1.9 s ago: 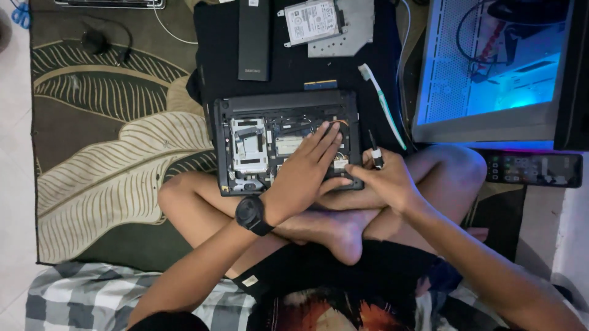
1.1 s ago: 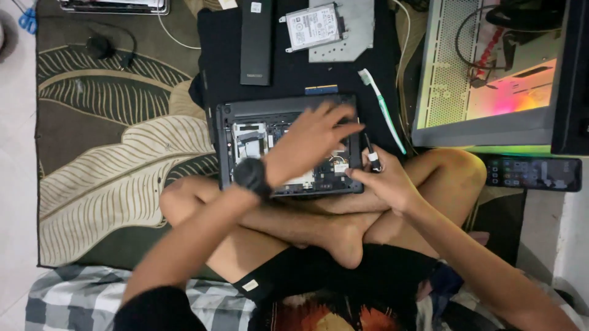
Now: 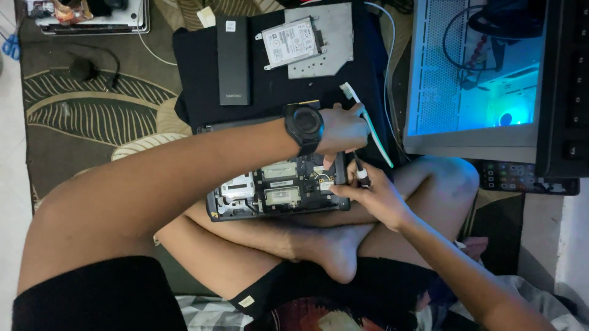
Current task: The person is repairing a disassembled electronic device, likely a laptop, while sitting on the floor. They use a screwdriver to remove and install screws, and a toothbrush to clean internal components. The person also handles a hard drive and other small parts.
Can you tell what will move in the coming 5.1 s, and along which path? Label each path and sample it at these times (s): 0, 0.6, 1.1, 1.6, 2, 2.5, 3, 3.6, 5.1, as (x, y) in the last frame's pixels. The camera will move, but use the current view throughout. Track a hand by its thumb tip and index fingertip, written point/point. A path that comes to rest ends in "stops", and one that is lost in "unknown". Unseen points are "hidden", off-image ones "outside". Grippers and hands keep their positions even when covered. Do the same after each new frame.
left hand: (327, 161)/(340, 148) (330, 161)/(346, 150) (355, 134)/(348, 146) (320, 161)/(349, 144) (319, 158)/(339, 147) (336, 155)/(340, 150) (315, 160)/(341, 140) (310, 176)/(334, 140) (251, 223)/(241, 213)
right hand: (335, 188)/(349, 184) (332, 177)/(343, 181) (334, 176)/(344, 180) (333, 177)/(344, 180) (332, 179)/(345, 183) (331, 178)/(344, 181) (332, 177)/(346, 180) (330, 178)/(345, 180) (330, 172)/(343, 176)

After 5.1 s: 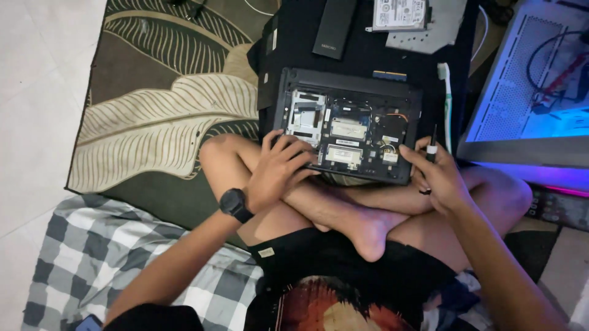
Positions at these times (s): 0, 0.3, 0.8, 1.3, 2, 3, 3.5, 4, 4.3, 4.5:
black and white screwdriver: (431, 153) (426, 150) (420, 152) (417, 152) (421, 149) (396, 165) (364, 187) (360, 187) stops
left hand: (320, 172)/(314, 160) (316, 169)/(310, 158) (363, 205)/(356, 189) (378, 187)/(364, 172) (377, 185)/(347, 182) (347, 169)/(343, 156) (346, 162)/(342, 159) (337, 161)/(341, 153) (328, 174)/(330, 151) (331, 172)/(333, 150)
right hand: (406, 149)/(416, 157) (405, 152)/(414, 157) (397, 151)/(408, 159) (396, 148)/(405, 156) (398, 145)/(407, 151) (372, 172)/(386, 153) (357, 183)/(356, 173) (352, 183)/(355, 162) (358, 182)/(357, 165) (363, 178)/(359, 164)

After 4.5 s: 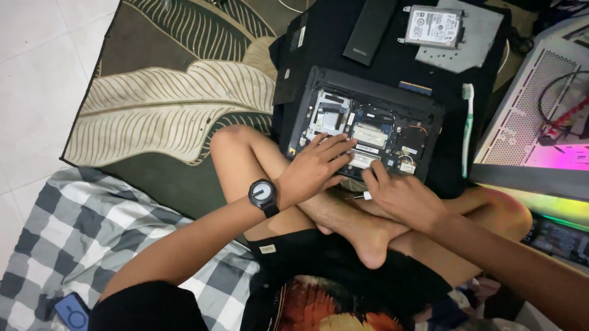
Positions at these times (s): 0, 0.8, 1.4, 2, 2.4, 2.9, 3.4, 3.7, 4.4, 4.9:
black and white screwdriver: (368, 196) (366, 197) (367, 188) (367, 178) (410, 114) (366, 99) (340, 111) (335, 112) (324, 117) (321, 111)
left hand: (345, 178)/(351, 156) (350, 179)/(345, 162) (347, 178)/(343, 162) (275, 165)/(273, 158) (264, 126)/(262, 124) (264, 115)/(262, 113) stops
right hand: (375, 188)/(374, 174) (359, 201)/(372, 174) (371, 180)/(377, 175) (368, 195)/(355, 163) (379, 159)/(399, 99) (345, 108)/(397, 75) (328, 120)/(361, 89) (322, 122)/(350, 94) (306, 122)/(314, 103) (314, 119)/(321, 97)

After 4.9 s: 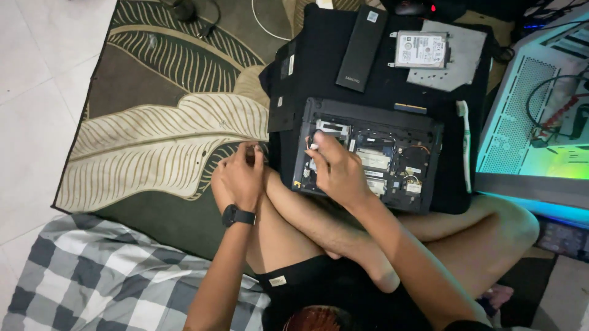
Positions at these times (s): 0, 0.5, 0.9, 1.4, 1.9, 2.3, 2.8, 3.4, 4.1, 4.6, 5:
black and white screwdriver: (316, 143) (317, 148) (323, 148) (314, 148) (309, 145) (312, 144) (311, 140) (308, 141) (329, 136) (325, 132) (316, 141)
right hand: (309, 150)/(315, 131) (307, 152)/(319, 134) (308, 154)/(332, 133) (304, 152)/(318, 136) (305, 152)/(310, 132) (305, 153)/(318, 125) (306, 150)/(316, 122) (299, 155)/(307, 119) (325, 146)/(348, 120) (313, 144)/(339, 112) (306, 149)/(322, 123)

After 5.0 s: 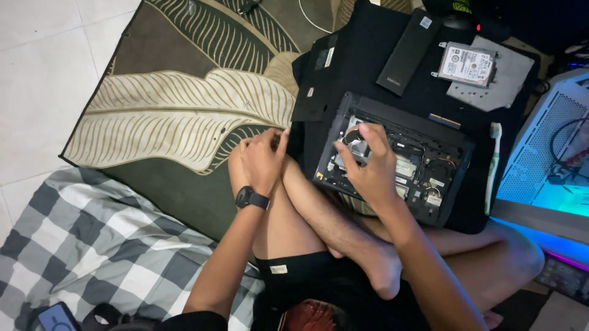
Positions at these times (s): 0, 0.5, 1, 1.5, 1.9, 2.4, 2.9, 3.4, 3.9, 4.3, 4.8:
black and white screwdriver: (354, 136) (351, 132) (349, 133) (377, 125) (437, 164) (506, 206) (470, 195) (467, 198) (462, 196) (517, 224) (514, 233)
tiny screw: hidden hidden hidden hidden (370, 173) (465, 132) (469, 96) hidden hidden hidden hidden
left hand: (288, 130)/(281, 139) (289, 131)/(282, 140) (289, 131)/(282, 138) (288, 131)/(281, 139) (369, 188)/(368, 170) (457, 130)/(453, 130) (461, 98)/(468, 96) (480, 108)/(479, 99) (326, 134)/(326, 129) (259, 140)/(251, 144) (256, 135)/(249, 139)
right hand: (339, 143)/(365, 119) (335, 149)/(358, 114) (334, 149)/(356, 114) (362, 136)/(407, 104) (418, 169)/(496, 155) (479, 220)/(547, 200) (453, 211)/(495, 190) (481, 239)/(478, 220) (449, 208)/(466, 199) (495, 237)/(565, 219) (484, 233)/(563, 231)

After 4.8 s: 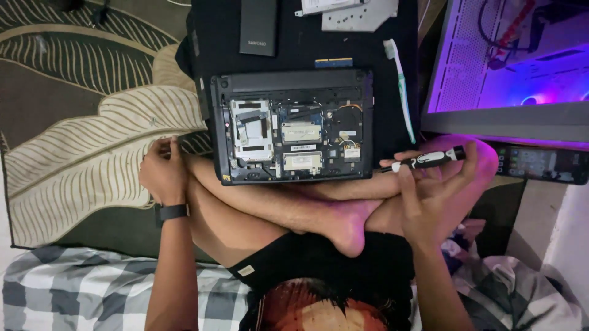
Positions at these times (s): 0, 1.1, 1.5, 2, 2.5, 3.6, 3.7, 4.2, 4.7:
black and white screwdriver: (425, 160) (391, 128) (381, 126) (381, 126) (383, 133) (299, 139) (298, 142) (294, 143) (275, 165)
right hand: (401, 168)/(473, 140) (381, 141)/(407, 107) (381, 139)/(395, 118) (332, 175)/(328, 167) (383, 154)/(388, 103) (292, 148)/(326, 113) (292, 151)/(320, 121) (285, 151)/(308, 127) (262, 176)/(270, 155)

